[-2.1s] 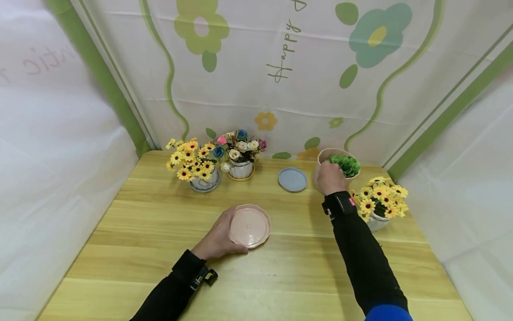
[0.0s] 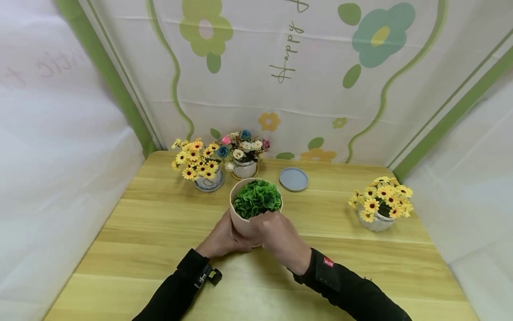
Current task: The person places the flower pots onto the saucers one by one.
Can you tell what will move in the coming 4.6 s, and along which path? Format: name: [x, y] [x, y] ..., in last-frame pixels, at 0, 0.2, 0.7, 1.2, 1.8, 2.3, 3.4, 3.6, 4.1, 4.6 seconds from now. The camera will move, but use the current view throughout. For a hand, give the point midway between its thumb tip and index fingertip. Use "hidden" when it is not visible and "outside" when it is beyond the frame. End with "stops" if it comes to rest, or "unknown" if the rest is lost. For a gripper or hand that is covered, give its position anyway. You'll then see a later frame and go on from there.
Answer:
pink pot with green plant: [256, 207] [255, 209] [252, 210] [251, 213] [251, 210] [243, 201] [216, 184] [213, 181] [208, 177] [210, 178]
pink saucer: hidden hidden hidden [252, 233] [252, 234] [246, 224] [220, 206] [216, 203] [212, 197] [213, 197]
left hand: [247, 224] [247, 225] [245, 223] [237, 215] [239, 212] [229, 204] [202, 186] [200, 183] [194, 178] [197, 184]
right hand: [263, 233] [264, 235] [250, 236] [266, 212] [257, 212] [250, 203] [227, 181] [223, 180] [218, 176] [221, 181]

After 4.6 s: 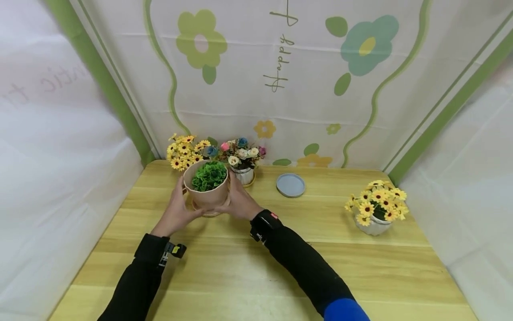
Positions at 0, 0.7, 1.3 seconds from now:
left hand: [195, 191] [230, 215] [271, 197]
right hand: [218, 188] [283, 216] [375, 237]

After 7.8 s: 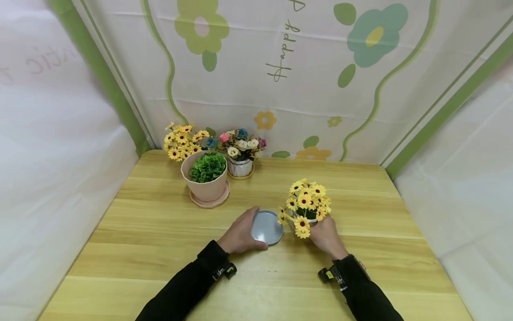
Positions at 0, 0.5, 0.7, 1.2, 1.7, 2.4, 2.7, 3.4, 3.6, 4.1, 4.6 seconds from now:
white pot with yellow daisies: [305, 209] [295, 205] [284, 204] [268, 212] [266, 217] [266, 219] [268, 220] [269, 208] [268, 203] [265, 186] [263, 176]
left hand: [264, 228] [263, 227] [265, 227] [265, 226] [262, 224] [266, 224] [270, 226] [271, 217] [269, 214] [263, 199] [261, 190]
right hand: [304, 211] [292, 209] [281, 210] [265, 221] [261, 223] [267, 226] [266, 226] [274, 216] [275, 211] [272, 195] [264, 185]

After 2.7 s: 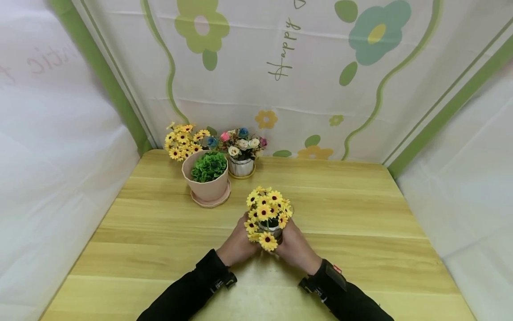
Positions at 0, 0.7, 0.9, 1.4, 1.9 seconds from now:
white pot with yellow daisies: [269, 219] [270, 208] [269, 202] [266, 186] [264, 175]
left hand: [271, 225] [272, 216] [270, 213] [264, 199] [262, 189]
right hand: [266, 226] [275, 216] [276, 211] [273, 195] [265, 184]

